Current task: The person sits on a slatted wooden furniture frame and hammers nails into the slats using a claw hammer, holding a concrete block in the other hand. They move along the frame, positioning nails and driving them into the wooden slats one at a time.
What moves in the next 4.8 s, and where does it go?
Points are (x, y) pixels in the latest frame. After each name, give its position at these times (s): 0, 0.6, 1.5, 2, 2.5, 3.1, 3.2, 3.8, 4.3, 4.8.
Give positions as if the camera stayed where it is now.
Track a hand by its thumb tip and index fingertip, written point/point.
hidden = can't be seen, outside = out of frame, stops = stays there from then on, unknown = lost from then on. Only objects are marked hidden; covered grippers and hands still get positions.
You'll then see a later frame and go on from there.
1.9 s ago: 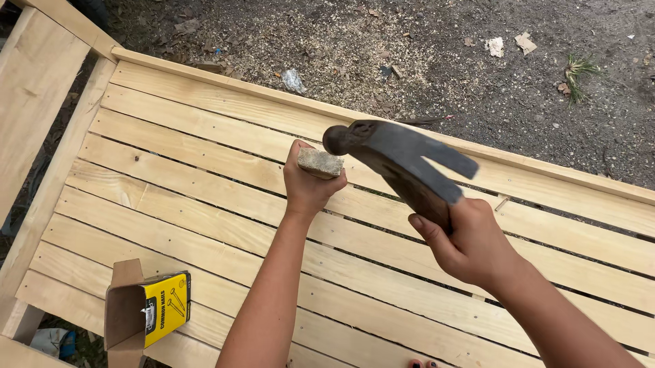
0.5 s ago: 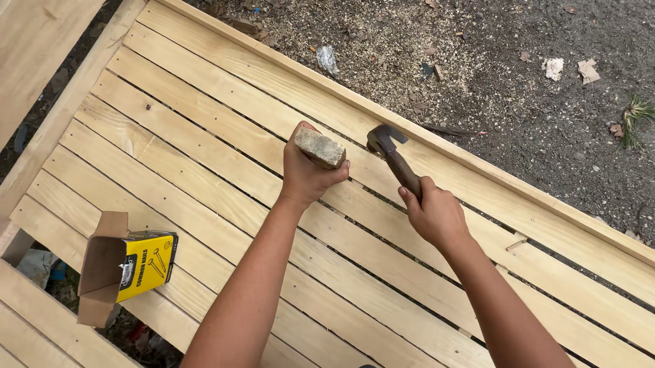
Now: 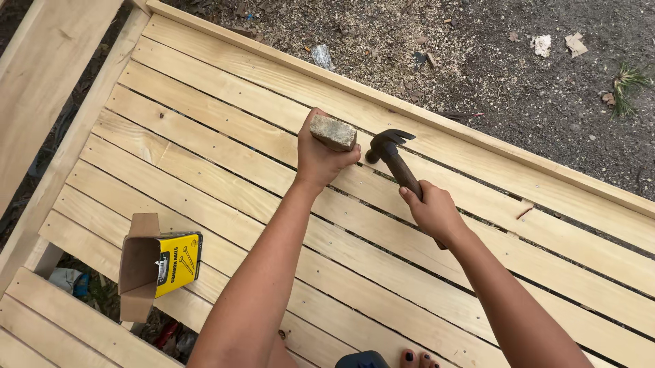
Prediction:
claw hammer: (399, 169) (393, 200) (385, 254) (339, 197) (234, 167) (425, 162) (409, 179) (573, 348) outside outside
wooden wedge block: (333, 134) (243, 243) (253, 238) (253, 238) (253, 238) (258, 229) (263, 224) (441, 276) (484, 298) (485, 318)
left hand: (363, 145)/(336, 124) (292, 226)/(268, 193) (312, 236)/(315, 208) (288, 239)/(274, 216) (283, 238)/(259, 219) (280, 234)/(249, 218) (286, 231)/(252, 212) (442, 287)/(449, 250) (468, 301)/(479, 264) (464, 316)/(473, 278)
right hand: (403, 191)/(412, 205) (396, 226)/(412, 234) (393, 283)/(408, 281) (341, 226)/(357, 235) (245, 184)/(264, 179) (406, 187)/(417, 195) (402, 200)/(418, 206) (551, 365)/outside outside outside

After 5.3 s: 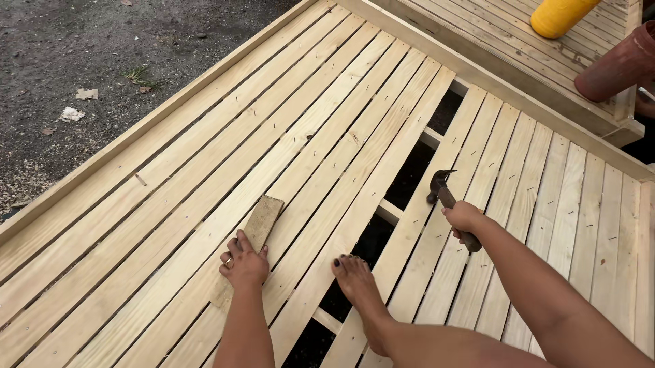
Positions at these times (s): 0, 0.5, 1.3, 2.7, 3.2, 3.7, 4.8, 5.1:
claw hammer: (447, 201) (444, 194) (425, 199) outside outside outside outside outside
wooden wedge block: (251, 243) (250, 244) (400, 127) (592, 254) outside outside outside outside
left hand: (266, 248)/(237, 230) (258, 250)/(229, 235) (382, 154)/(378, 120) (552, 280)/(579, 259) (641, 338)/(648, 309) (649, 345)/outside outside outside/(652, 350)
right hand: (442, 209)/(451, 221) (445, 203)/(454, 210) (432, 208)/(444, 219) outside outside outside outside outside

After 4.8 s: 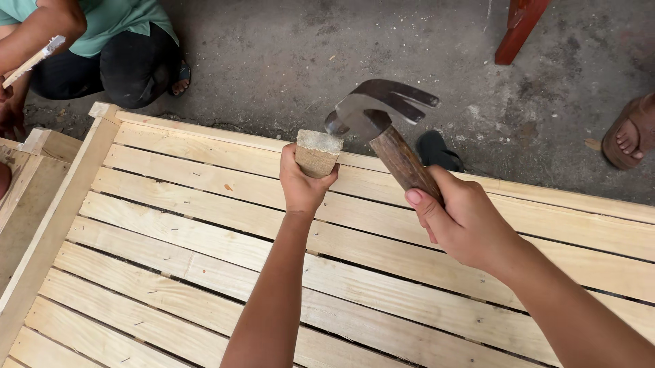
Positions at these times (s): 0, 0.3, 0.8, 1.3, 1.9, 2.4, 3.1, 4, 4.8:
claw hammer: (394, 151) (401, 143) (383, 163) (411, 224) (378, 220) (368, 215) (379, 199) (359, 204) (365, 198)
left hand: (339, 162)/(306, 145) (337, 169)/(305, 148) (338, 173)/(306, 150) (298, 228)/(289, 209) (313, 231)/(303, 210) (311, 228)/(299, 207) (312, 229)/(301, 208) (314, 228)/(303, 207) (311, 240)/(303, 220)
right hand: (404, 191)/(417, 206) (406, 193)/(417, 195) (396, 200)/(406, 213) (412, 246)/(418, 257) (379, 244)/(388, 247) (374, 236)/(387, 239) (376, 232)/(387, 234) (368, 226)/(384, 225) (374, 226)/(384, 215)

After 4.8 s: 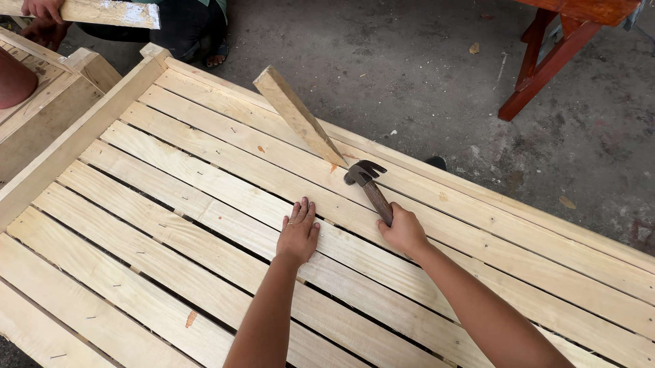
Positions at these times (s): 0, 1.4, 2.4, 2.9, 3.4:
claw hammer: (375, 196) (378, 192) (378, 184) (377, 181) (385, 165)
wooden wedge block: (299, 117) (272, 157) (272, 157) (265, 153) (317, 161)
left hand: (316, 224)/(311, 204) (292, 144)/(236, 161) (304, 171)/(252, 152) (308, 170)/(253, 147) (336, 185)/(306, 153)
right hand: (378, 223)/(388, 216) (370, 211)/(377, 211) (370, 202)/(378, 208) (368, 201)/(375, 206) (383, 191)/(385, 198)

